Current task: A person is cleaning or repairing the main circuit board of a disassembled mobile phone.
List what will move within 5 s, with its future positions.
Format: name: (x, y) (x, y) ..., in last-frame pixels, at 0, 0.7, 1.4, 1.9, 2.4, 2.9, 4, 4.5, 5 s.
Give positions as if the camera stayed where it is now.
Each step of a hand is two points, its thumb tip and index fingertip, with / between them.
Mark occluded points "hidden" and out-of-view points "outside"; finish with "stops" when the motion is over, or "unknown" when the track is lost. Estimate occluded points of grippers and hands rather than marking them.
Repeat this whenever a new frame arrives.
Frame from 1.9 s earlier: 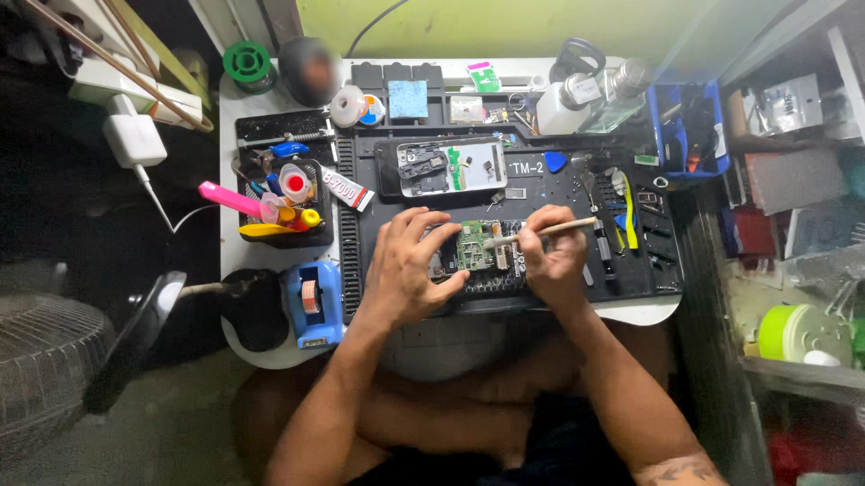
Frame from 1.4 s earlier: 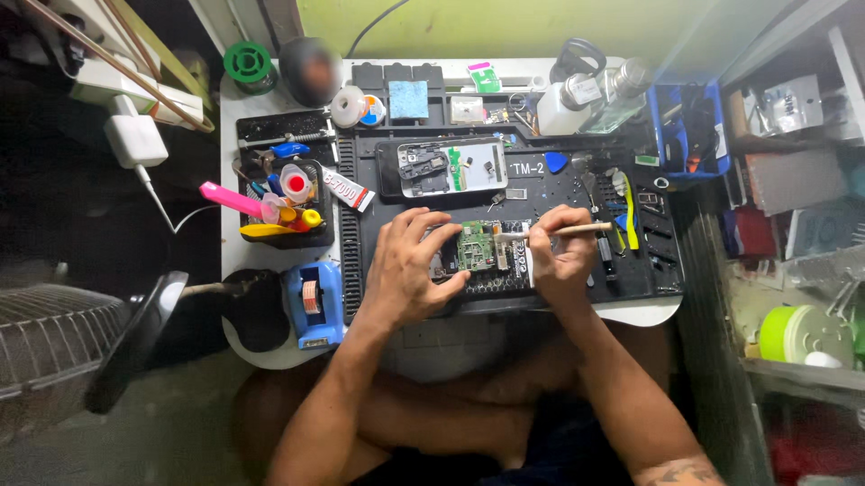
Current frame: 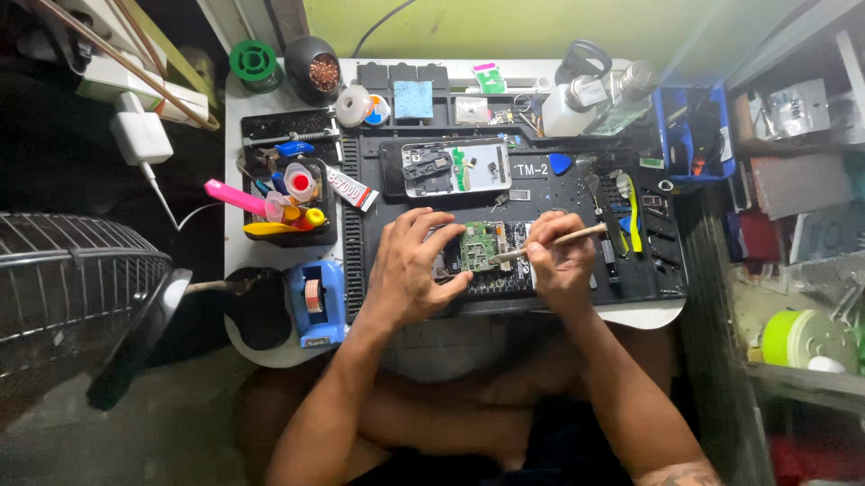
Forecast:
small wooden-handled brush: (549, 244) (531, 245) (537, 242) (545, 241) (534, 242) (546, 238) (543, 243) (529, 243) (534, 241)
right hand: (529, 239)/(541, 244) (512, 241)/(519, 244) (519, 238)/(531, 243) (522, 238)/(534, 243) (514, 238)/(527, 244) (525, 231)/(535, 238) (523, 236)/(534, 244) (508, 239)/(521, 246) (515, 238)/(525, 247)

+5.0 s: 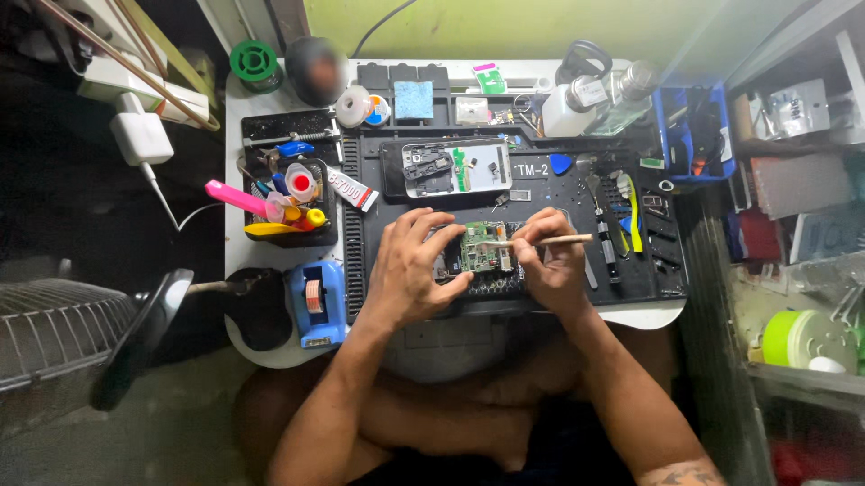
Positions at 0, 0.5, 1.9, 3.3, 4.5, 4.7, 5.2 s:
small wooden-handled brush: (535, 242) (526, 243) (529, 244) (549, 240) (548, 234) (547, 234) (556, 233)
right hand: (516, 238)/(527, 248) (502, 241)/(516, 247) (509, 243)/(519, 251) (526, 233)/(540, 240) (530, 226)/(541, 234) (531, 226)/(541, 233) (538, 224)/(548, 229)

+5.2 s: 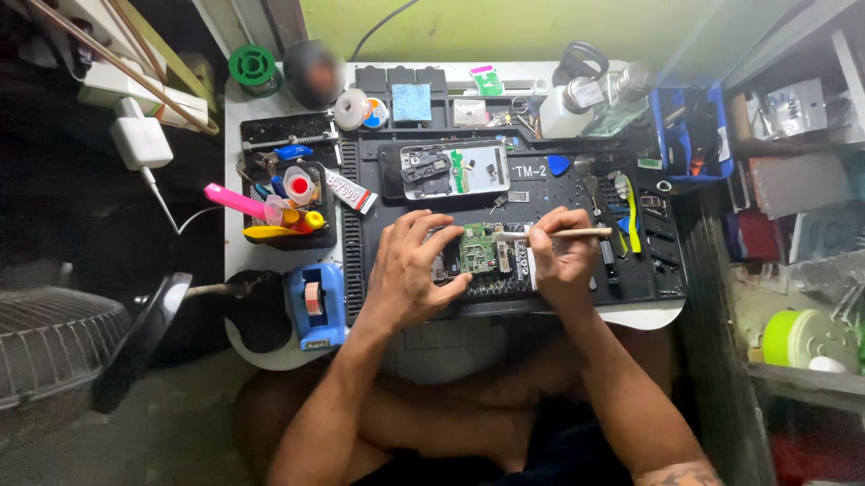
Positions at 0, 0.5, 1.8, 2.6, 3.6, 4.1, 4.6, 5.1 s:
small wooden-handled brush: (553, 234) (540, 240) (540, 245) (545, 244) (541, 245) (539, 250) (540, 249) (542, 239)
right hand: (535, 225)/(545, 230) (523, 232)/(533, 241) (524, 239)/(531, 249) (526, 238)/(533, 248) (524, 237)/(533, 247) (522, 243)/(534, 252) (525, 243)/(533, 251) (525, 233)/(528, 241)

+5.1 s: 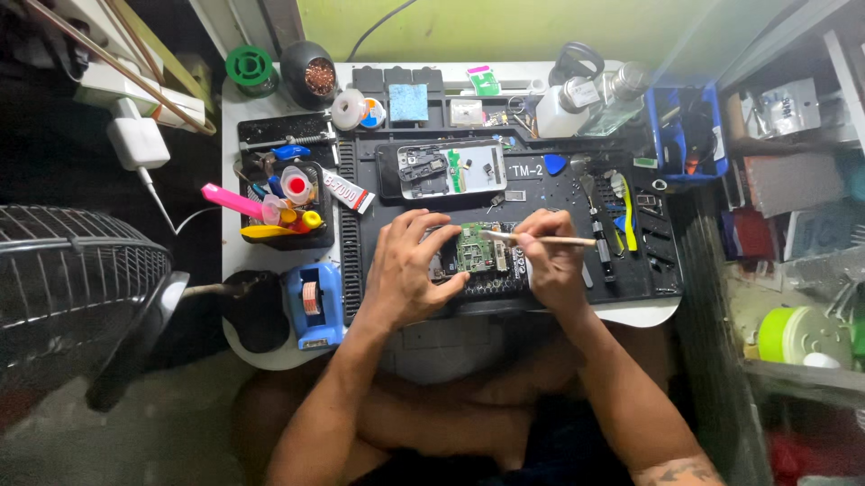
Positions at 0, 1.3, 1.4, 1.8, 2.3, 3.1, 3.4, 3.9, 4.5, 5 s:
small wooden-handled brush: (539, 239) (542, 253) (539, 260) (541, 253) (550, 243) (542, 242) (544, 244) (544, 239) (537, 238) (536, 234)
right hand: (522, 233)/(525, 241) (522, 247)/(533, 257) (514, 256)/(529, 265) (521, 245)/(532, 255) (535, 231)/(543, 243) (525, 231)/(535, 242) (524, 234)/(535, 244) (527, 228)/(536, 237) stops

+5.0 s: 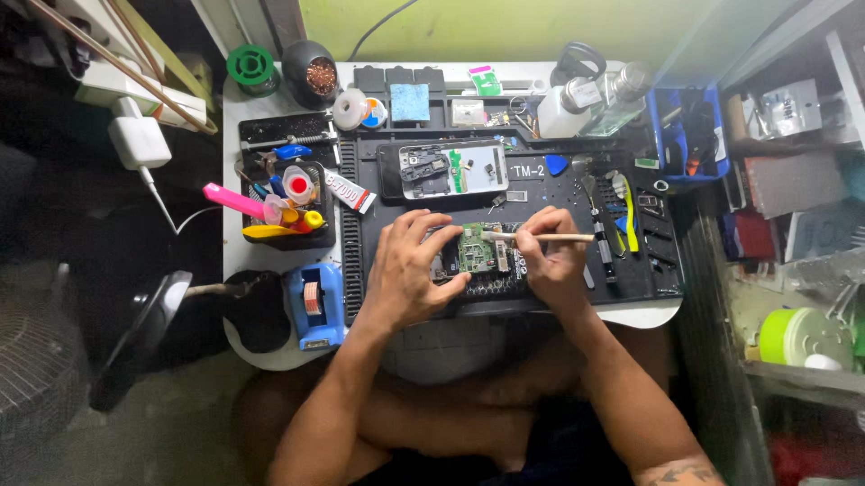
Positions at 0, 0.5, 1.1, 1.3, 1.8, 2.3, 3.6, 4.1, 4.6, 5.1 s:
small wooden-handled brush: (538, 236) (529, 237) (532, 235) (544, 234) (523, 236) (518, 237) (514, 237) (515, 239) (520, 239) (529, 236)
left hand: (465, 278)/(460, 232) (465, 278)/(460, 232) (465, 278)/(460, 232) (465, 277)/(460, 231) (465, 278)/(460, 231) (465, 279)/(459, 231) (466, 279)/(459, 228) (466, 283)/(473, 247) (471, 281)/(454, 230) (470, 280)/(452, 230)
right hand: (524, 227)/(533, 235) (515, 232)/(521, 236) (516, 228)/(527, 235) (528, 224)/(537, 231) (505, 238)/(512, 235) (504, 238)/(505, 235) (499, 240)/(501, 238) (498, 240)/(499, 235) (506, 239)/(507, 238) (516, 234)/(517, 237)

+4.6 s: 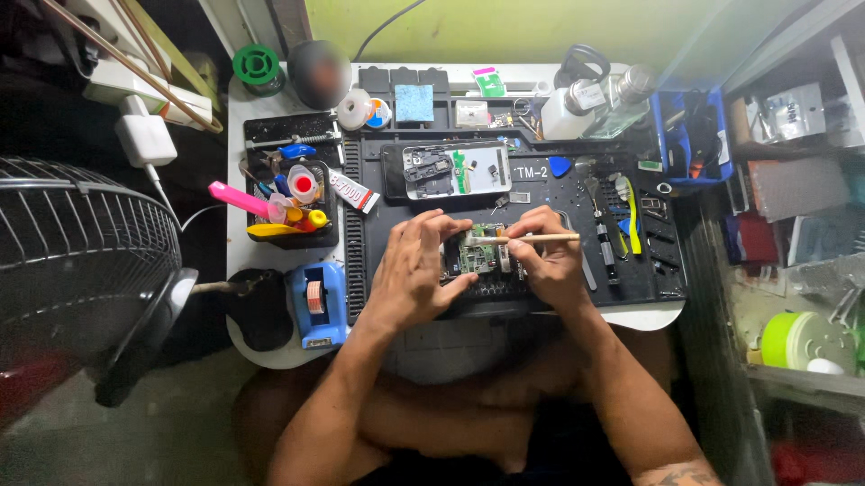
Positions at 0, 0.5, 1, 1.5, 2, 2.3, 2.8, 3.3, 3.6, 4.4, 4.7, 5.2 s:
small wooden-handled brush: (523, 239) (532, 236) (522, 239) (541, 236) (540, 232) (527, 234) (540, 226) (529, 234) (540, 226) (540, 232) (551, 229) (533, 235)
left hand: (474, 280)/(458, 229) (473, 279)/(455, 229) (471, 280)/(457, 206) (471, 282)/(461, 213) stops
right hand: (509, 239)/(510, 237) (519, 234)/(521, 236) (506, 241)/(508, 239) (526, 234)/(530, 236) (526, 230)/(527, 231) (516, 231)/(520, 231) (529, 222)/(531, 224) (518, 229)/(520, 230) (524, 226)/(527, 226) (528, 226)/(532, 230) (538, 225)/(542, 228) (519, 232)/(522, 235)

